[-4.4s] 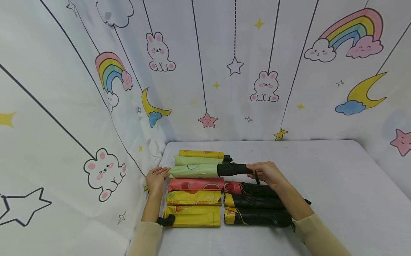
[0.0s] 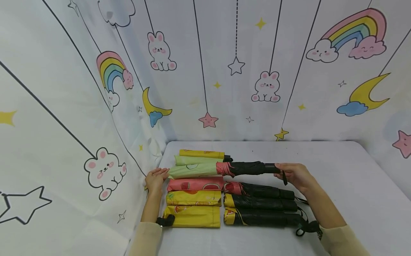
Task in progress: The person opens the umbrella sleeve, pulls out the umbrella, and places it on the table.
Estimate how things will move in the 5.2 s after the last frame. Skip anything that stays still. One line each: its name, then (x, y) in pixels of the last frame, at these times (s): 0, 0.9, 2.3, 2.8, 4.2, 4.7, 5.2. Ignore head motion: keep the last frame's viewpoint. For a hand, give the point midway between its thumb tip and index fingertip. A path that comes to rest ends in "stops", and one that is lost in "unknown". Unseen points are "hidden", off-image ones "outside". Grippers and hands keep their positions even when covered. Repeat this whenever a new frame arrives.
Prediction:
black and pink folded umbrella: (248, 168) (256, 168) (258, 178) (257, 181) (245, 177) stops
left hand: (164, 171) (165, 171) (167, 172) (167, 171) (166, 165) (169, 161) (172, 158)
right hand: (279, 167) (291, 170) (289, 179) (287, 178) (264, 161) (252, 159) (241, 160)

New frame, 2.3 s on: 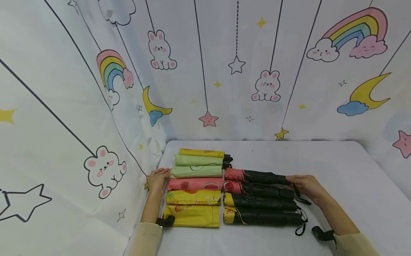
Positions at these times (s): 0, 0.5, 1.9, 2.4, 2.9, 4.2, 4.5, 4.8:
black and pink folded umbrella: (258, 177) (257, 178) (239, 175) stops
left hand: (167, 171) (167, 170) (166, 164) (169, 160) (172, 157) stops
right hand: (289, 179) (287, 178) (264, 161) (251, 159) (241, 159) (229, 164) (228, 164) (229, 161)

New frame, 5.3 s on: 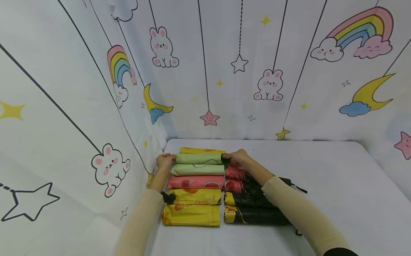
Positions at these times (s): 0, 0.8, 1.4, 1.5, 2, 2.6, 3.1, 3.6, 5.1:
right hand: (230, 156) (223, 155) (223, 153) (223, 153) (223, 153) (229, 152) (236, 151) (240, 151) (250, 154)

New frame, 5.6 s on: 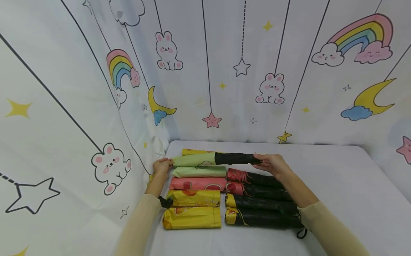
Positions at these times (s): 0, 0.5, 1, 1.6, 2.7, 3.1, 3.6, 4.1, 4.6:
black folded umbrella with yellow tip: (236, 159) (239, 159) (242, 161) (248, 164) (258, 168) (258, 169) (258, 171) (252, 168) (252, 168)
right hand: (257, 156) (263, 158) (268, 160) (276, 162) (287, 170) (287, 170) (288, 172) (284, 167) (273, 159)

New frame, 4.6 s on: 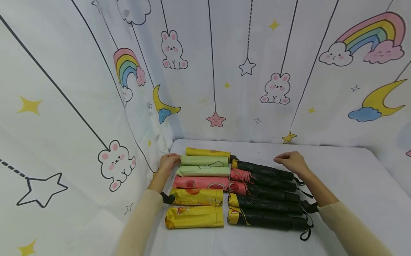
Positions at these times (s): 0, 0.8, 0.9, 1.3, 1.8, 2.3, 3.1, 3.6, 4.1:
left hand: (179, 155) (178, 150) (178, 148) (181, 146) (188, 146) (189, 147) (189, 148) (187, 149) (184, 151)
right hand: (277, 159) (262, 156) (259, 156) (252, 157) (245, 158) (240, 160) (237, 161) (234, 158) (234, 149)

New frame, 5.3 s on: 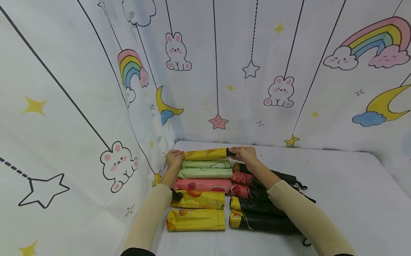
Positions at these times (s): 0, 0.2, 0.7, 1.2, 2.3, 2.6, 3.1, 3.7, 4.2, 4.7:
black folded umbrella: (230, 152) (230, 152) (230, 151) (232, 151) (235, 151) (236, 151) (237, 151) (239, 152) (241, 151) (243, 151)
right hand: (232, 149) (232, 149) (235, 148) (238, 148) (246, 148) (246, 148) (249, 148) (254, 148) (259, 148) (261, 148)

